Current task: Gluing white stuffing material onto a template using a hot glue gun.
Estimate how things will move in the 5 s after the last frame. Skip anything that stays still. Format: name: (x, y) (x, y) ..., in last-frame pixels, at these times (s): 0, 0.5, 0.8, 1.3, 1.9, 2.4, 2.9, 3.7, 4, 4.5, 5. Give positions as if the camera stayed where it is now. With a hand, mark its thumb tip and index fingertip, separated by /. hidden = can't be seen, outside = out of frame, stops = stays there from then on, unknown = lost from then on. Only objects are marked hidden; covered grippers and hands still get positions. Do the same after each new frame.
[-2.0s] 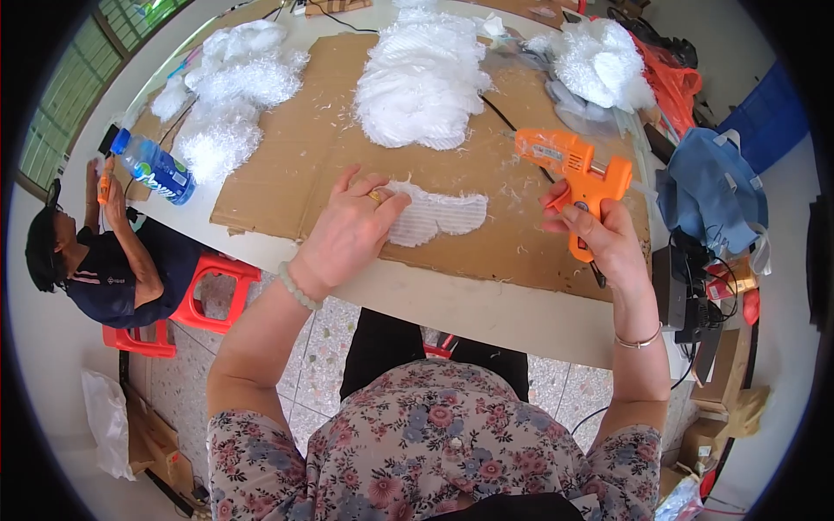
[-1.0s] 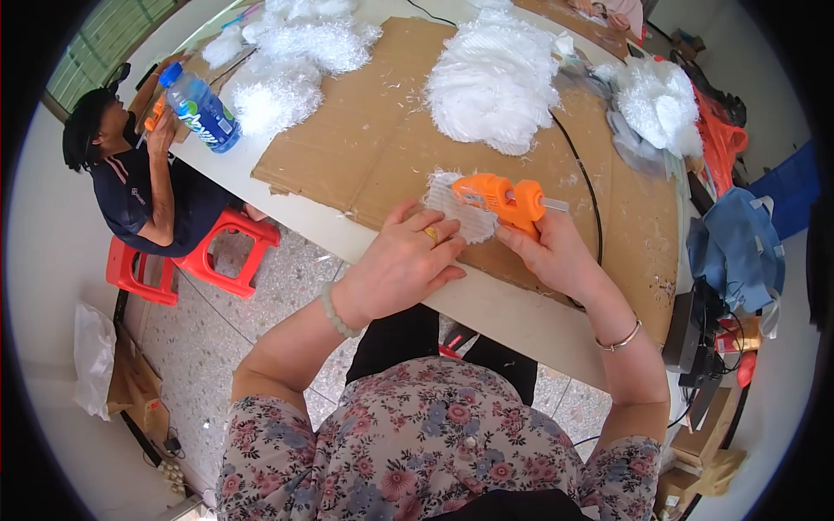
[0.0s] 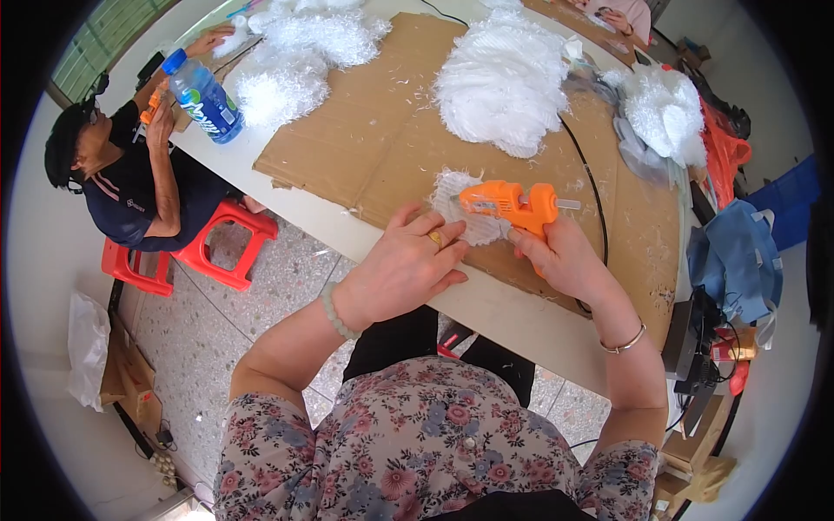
orange hot glue gun: (516, 208) (521, 220) (520, 204) (522, 221) (560, 214) (579, 209) stops
white furry fabric piece: (470, 211) (470, 211) (470, 211) (470, 211) (470, 211) (470, 212) (479, 212) (486, 214) stops
left hand: (454, 277)/(463, 247) (450, 278)/(458, 249) (449, 277)/(454, 251) (447, 276)/(452, 251) (399, 184)/(407, 176) (420, 166)/(427, 161) (445, 182)/(452, 178) (443, 203)/(444, 196) (458, 192)/(459, 188) (455, 173)/(459, 167) (448, 177)/(462, 177)
right hand: (514, 231)/(522, 239) (524, 244)/(527, 244) (517, 233)/(523, 238) (523, 246)/(527, 244) (563, 224)/(540, 238) (584, 213)/(557, 214) stops

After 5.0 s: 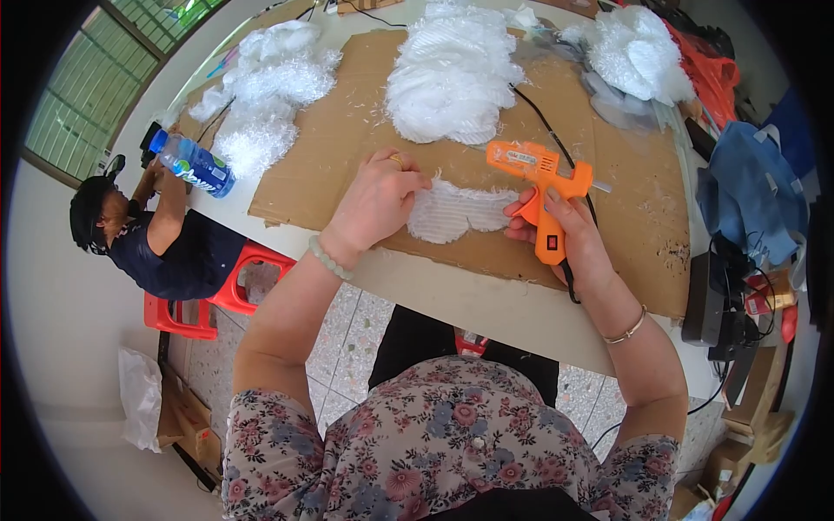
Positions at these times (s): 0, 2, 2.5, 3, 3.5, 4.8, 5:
orange hot glue gun: (546, 184) (530, 224) (514, 223) (494, 217) (524, 194) (531, 177) (528, 177)
left hand: (411, 183)/(424, 179) (417, 225)/(433, 211) (415, 217)/(431, 205) (404, 229)/(405, 215) (422, 223)/(416, 218) (424, 242)/(429, 230) (437, 240)/(444, 229)
right hand: (550, 188)/(526, 196) (530, 246)/(532, 244) (516, 245)/(522, 251) (495, 244)/(508, 246) (520, 212)/(517, 221) (530, 187)/(511, 188) (531, 185)/(508, 188)

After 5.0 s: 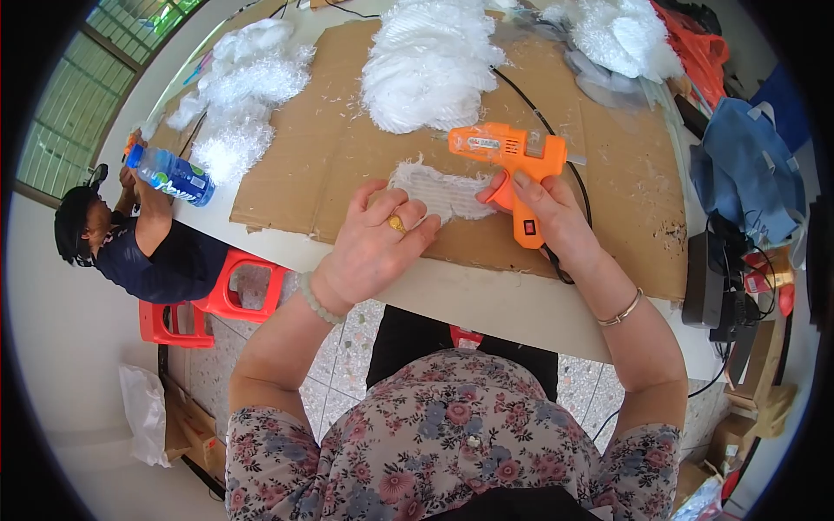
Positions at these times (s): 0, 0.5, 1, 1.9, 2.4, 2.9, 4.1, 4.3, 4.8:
orange hot glue gun: (515, 164) (505, 171) (509, 170) (473, 153) (473, 155) (457, 161) (466, 152) stops
white furry fabric piece: (442, 193) (444, 193) (447, 190) (425, 190) (423, 188) (416, 183) stops
left hand: (422, 236)/(429, 224) (435, 232)/(439, 229) (424, 198)/(422, 200) (412, 197)/(406, 185) (409, 218)/(410, 212) (409, 208)/(399, 197) (408, 199)/(402, 199) (398, 186)/(397, 182) (408, 213)/(411, 205)
right hand: (518, 172)/(494, 176) (504, 179)/(482, 184) (504, 180)/(481, 183) (470, 157)/(448, 161) (473, 159)/(449, 167) (458, 171)/(432, 172) (468, 160)/(445, 158) (458, 164)/(436, 166) (462, 163)/(440, 164)

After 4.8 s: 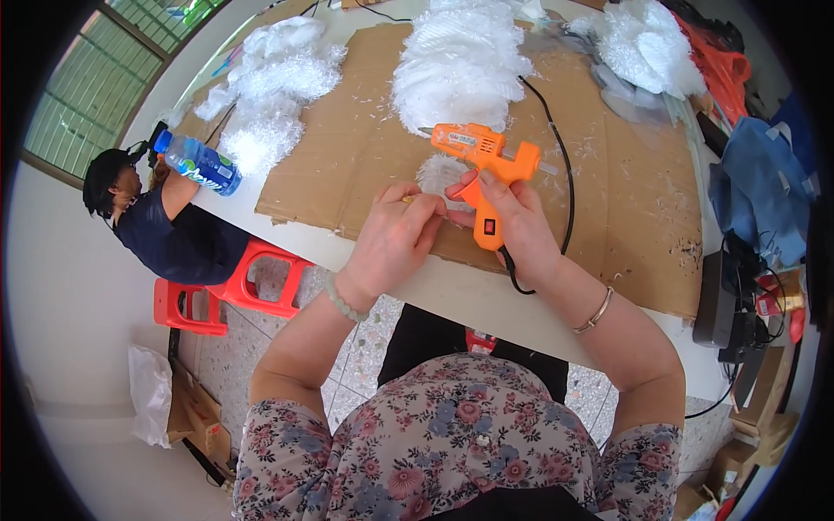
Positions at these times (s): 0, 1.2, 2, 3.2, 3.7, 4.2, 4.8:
orange hot glue gun: (487, 163) (519, 137) (532, 139) (628, 207) (595, 220) (587, 220) (574, 226)
white furry fabric piece: (442, 180) (457, 189) (473, 195) (497, 199) stops
left hand: (432, 215)/(435, 207) (426, 214)/(436, 205) (432, 198)/(457, 153) (470, 199)/(486, 193) (469, 202)/(486, 195) (468, 202)/(486, 197) (465, 195)/(483, 192)
right hand: (487, 170)/(466, 169) (514, 142)/(489, 142) (524, 139)/(512, 140) (632, 219)/(613, 205) (587, 245)/(584, 240) (585, 241)/(584, 236) (574, 250)/(578, 248)

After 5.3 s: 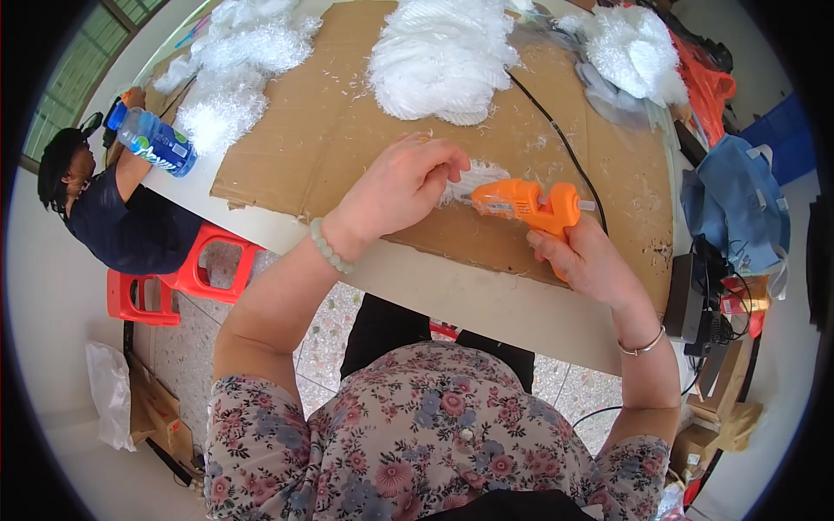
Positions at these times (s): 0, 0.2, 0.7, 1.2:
orange hot glue gun: (534, 212) (541, 209) (540, 193) (591, 150)
left hand: (439, 172)/(458, 170) (436, 166)/(459, 162) (428, 165)/(454, 159) (453, 208)/(464, 191)
right hand: (535, 237)/(538, 230) (539, 233)/(542, 230) (539, 216)/(540, 218) (597, 156)/(572, 164)

